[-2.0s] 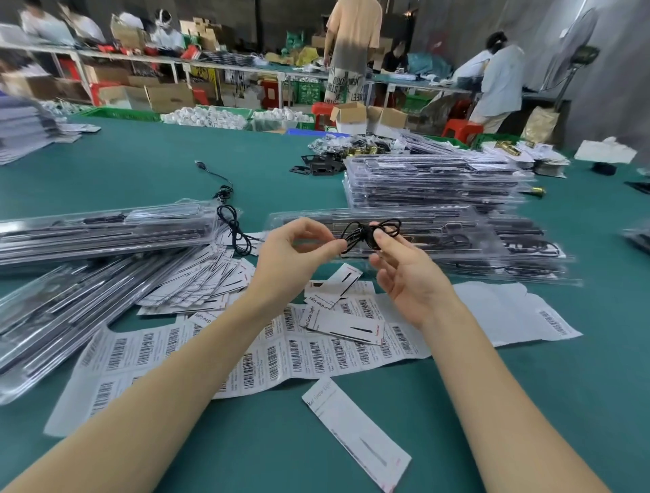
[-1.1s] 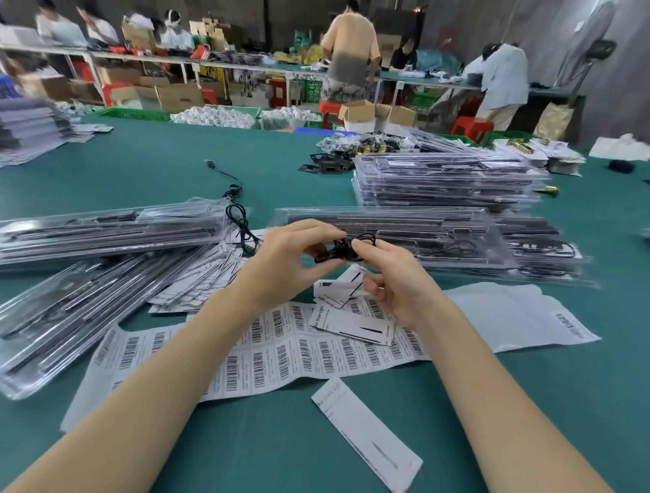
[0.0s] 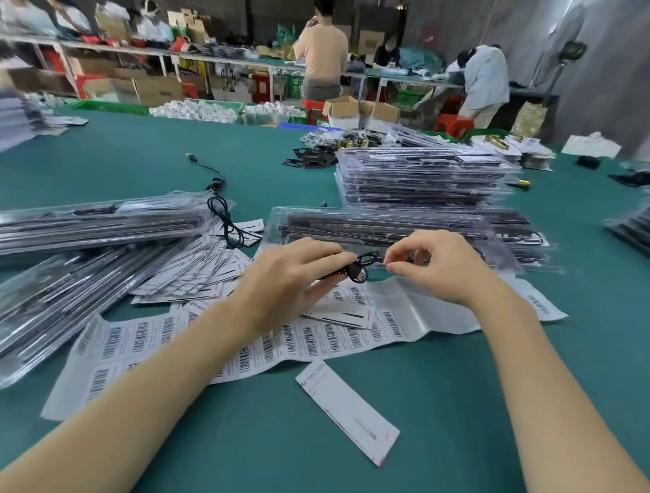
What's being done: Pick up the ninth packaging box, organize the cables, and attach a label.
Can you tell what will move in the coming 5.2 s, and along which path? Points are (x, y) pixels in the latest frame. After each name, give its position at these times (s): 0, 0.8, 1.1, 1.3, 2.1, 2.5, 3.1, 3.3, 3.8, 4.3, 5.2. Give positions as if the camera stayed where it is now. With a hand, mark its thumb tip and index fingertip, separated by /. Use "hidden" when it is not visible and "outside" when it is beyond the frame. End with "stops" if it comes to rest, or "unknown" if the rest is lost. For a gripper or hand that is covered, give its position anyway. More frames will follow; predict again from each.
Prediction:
clear plastic blister pack: (386, 236) (388, 235) (389, 233) (392, 238) (379, 247) (377, 246) (382, 245) (383, 246) (391, 241) (389, 245) (386, 246)
coiled black cable: (355, 267) (346, 264) (341, 261) (333, 261) (331, 268) (332, 271) (335, 272) (329, 274) (317, 275) (326, 275) (324, 275)
white instruction card: (338, 312) (338, 312) (338, 312) (338, 312) (338, 312) (338, 312) (338, 312) (329, 312) (363, 279) (363, 280) (361, 315)
long sheet of barcode labels: (305, 333) (305, 333) (305, 333) (305, 333) (305, 333) (305, 333) (305, 333) (305, 333) (319, 326) (321, 335) (321, 335)
left hand: (341, 271)/(349, 255) (329, 267)/(340, 250) (327, 262)/(339, 241) (325, 259)/(332, 242) (322, 260)/(338, 246) (334, 271)/(349, 254) (328, 274)/(344, 259) (322, 275)/(344, 258) (329, 282)/(341, 263) (330, 285)/(339, 262) (334, 300)/(336, 260)
right hand: (387, 266)/(386, 267) (376, 248)/(372, 250) (376, 250)/(373, 252) (371, 253)/(369, 255) (353, 258)/(340, 247) (359, 258)/(346, 251) (341, 273)/(343, 259) (326, 334)/(329, 314) (385, 286)/(373, 275) (379, 295)/(378, 287) (385, 319)/(375, 307)

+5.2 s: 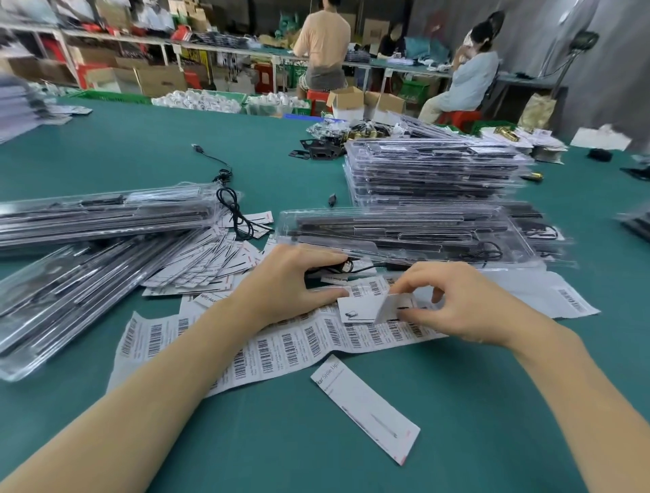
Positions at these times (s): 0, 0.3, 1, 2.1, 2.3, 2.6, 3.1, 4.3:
clear plastic blister pack: (406, 238) (407, 239) (403, 240) (405, 238) (406, 239) (406, 242) (406, 245) (415, 249)
coiled black cable: (335, 267) (335, 268) (333, 269) (326, 280) (329, 275) hidden hidden hidden
white instruction card: (374, 308) (378, 312) (394, 304) (329, 263) (333, 257) (342, 256) (347, 255) (339, 256)
left hand: (346, 292)/(347, 253) (348, 293)/(348, 252) (348, 293)/(347, 253) (338, 264)/(349, 245) (330, 260)/(345, 246) (328, 262)/(339, 249) (322, 263)/(341, 248) (299, 234)/(291, 250)
right hand: (398, 312)/(388, 301) (397, 315)/(386, 296) (410, 311)/(410, 301) (357, 258)/(352, 258) (353, 255)/(354, 257) (353, 267)/(359, 248) (358, 267)/(353, 248) (359, 272)/(351, 251)

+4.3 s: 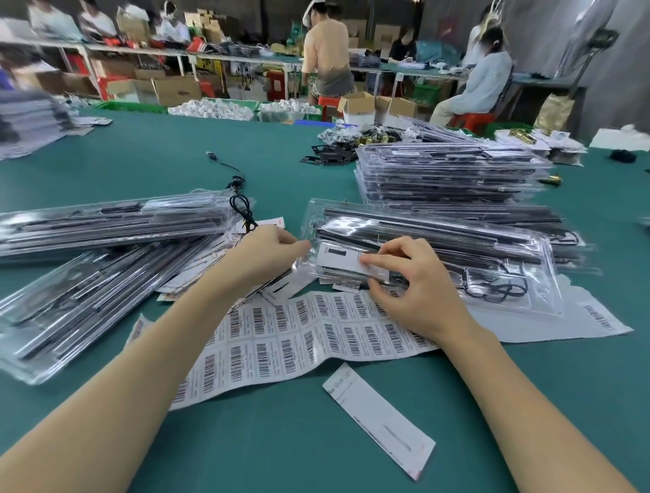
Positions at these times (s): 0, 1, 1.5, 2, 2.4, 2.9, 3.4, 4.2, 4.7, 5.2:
clear plastic blister pack: (429, 256) (426, 265) (432, 281) (428, 277) (431, 271) (425, 274) (399, 261) (392, 267) (379, 235) (406, 196)
white instruction card: (351, 262) (327, 267) (328, 272) (321, 270) (329, 257) (331, 266) (343, 268) (350, 273) (369, 256) (389, 240)
left hand: (310, 241)/(303, 257) (298, 265)/(304, 264) (300, 262)/(301, 264) (289, 270)/(292, 256) (305, 249)/(304, 249) (324, 286)/(321, 247) (338, 281)/(350, 258) (330, 275)/(340, 263) (326, 233)/(323, 200) (323, 223)/(308, 220)
right hand: (371, 279)/(363, 258) (355, 286)/(331, 257) (347, 287)/(336, 258) (340, 284)/(329, 257) (344, 274)/(338, 245) (348, 282)/(346, 251) (385, 292)/(384, 272) (392, 300)/(388, 282) (413, 238)/(428, 231) (442, 176)/(453, 187)

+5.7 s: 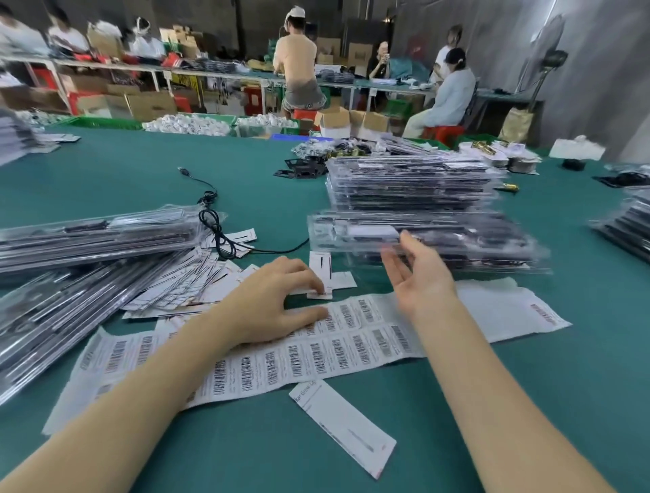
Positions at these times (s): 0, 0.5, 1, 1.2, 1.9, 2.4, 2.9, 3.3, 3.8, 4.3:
clear plastic blister pack: (425, 240) (400, 232) stops
small barcode label: hidden (350, 319) (353, 322) (353, 318) (330, 250) (339, 221) (344, 225) (343, 236) (341, 241) (342, 246)
long sheet of barcode labels: (317, 344) (318, 347) (326, 353) (326, 355) (326, 328) stops
left hand: (328, 310)/(325, 294) (333, 311)/(333, 303) (353, 339)/(341, 317) (355, 347)/(335, 306) (320, 263)/(318, 261) (327, 226)/(325, 218) (336, 232)/(324, 217) (322, 238)/(323, 234) (316, 246)/(321, 242) (328, 257)/(331, 249)
right hand: (396, 232)/(396, 236) (369, 277)/(377, 293) (370, 332)/(369, 326) (364, 322)/(367, 308) (333, 265)/(343, 251) (350, 217)/(351, 219) (356, 218)/(358, 220) (357, 227)/(359, 229) (354, 231)/(355, 235) (351, 235)/(353, 237)

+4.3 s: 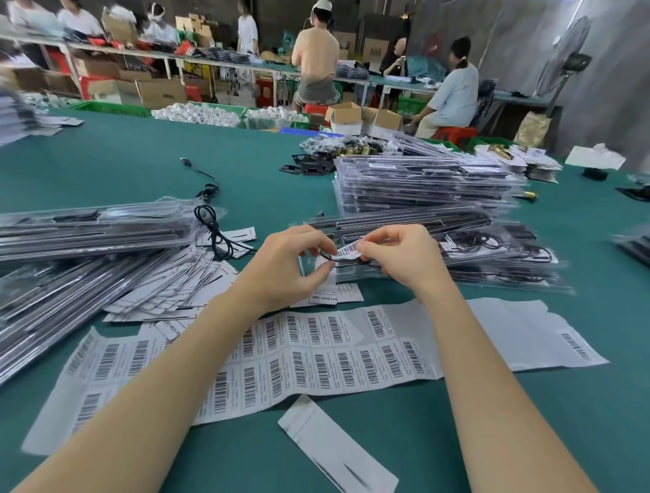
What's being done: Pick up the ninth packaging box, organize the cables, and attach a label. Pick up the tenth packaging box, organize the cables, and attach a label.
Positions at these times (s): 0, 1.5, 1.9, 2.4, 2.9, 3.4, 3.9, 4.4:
clear plastic blister pack: (408, 238) (405, 233) (410, 235) (423, 239) (460, 234) (472, 240) stops
small barcode label: (347, 252) (347, 259) (346, 259) (345, 237) (400, 223) (405, 230) stops
left hand: (331, 263)/(335, 256) (336, 274)/(342, 267) (336, 275)/(328, 271) (319, 221)/(293, 228) (380, 216)/(347, 206) (362, 267)/(339, 248) (374, 276)/(360, 281) (282, 225)/(272, 234)
right hand: (357, 241)/(360, 243) (365, 271)/(359, 264) (372, 262)/(369, 260) (364, 259)/(360, 240) (390, 257)/(394, 271) (397, 265)/(410, 267) (401, 262)/(406, 270) (324, 279)/(324, 285)

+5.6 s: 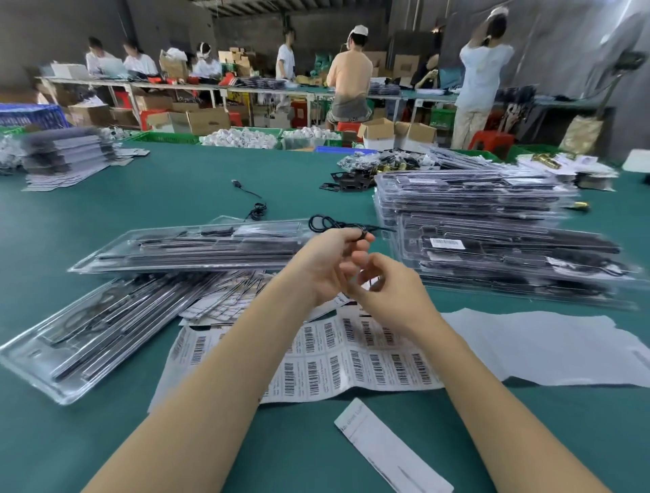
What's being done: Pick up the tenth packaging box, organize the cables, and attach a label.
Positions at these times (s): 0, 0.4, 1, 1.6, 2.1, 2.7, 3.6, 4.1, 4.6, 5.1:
clear plastic blister pack: (203, 247) (253, 245) (304, 233) (344, 208) (333, 231) (341, 250) (328, 270) (318, 226) (353, 225) (441, 189)
coiled black cable: (337, 226) (381, 231) (449, 231) (475, 223) (456, 242) (442, 245) (456, 252) (452, 246) (457, 282) (429, 272)
left hand: (362, 235)/(370, 241) (412, 241)/(425, 258) (437, 299)/(430, 322) (352, 233)/(355, 245) (344, 241)/(344, 238) (420, 278)/(401, 272) (374, 293)/(376, 259) (330, 232)/(365, 217) (336, 199)/(313, 176) (436, 255)/(414, 274)
right hand: (340, 281)/(351, 270) (371, 285)/(370, 270) (397, 250)/(400, 235) (452, 202)/(438, 228) (455, 232)/(448, 259) (432, 265)/(430, 256) (449, 262)/(460, 264) (419, 246)/(422, 241) (427, 211)/(414, 242) (414, 235)/(410, 246)

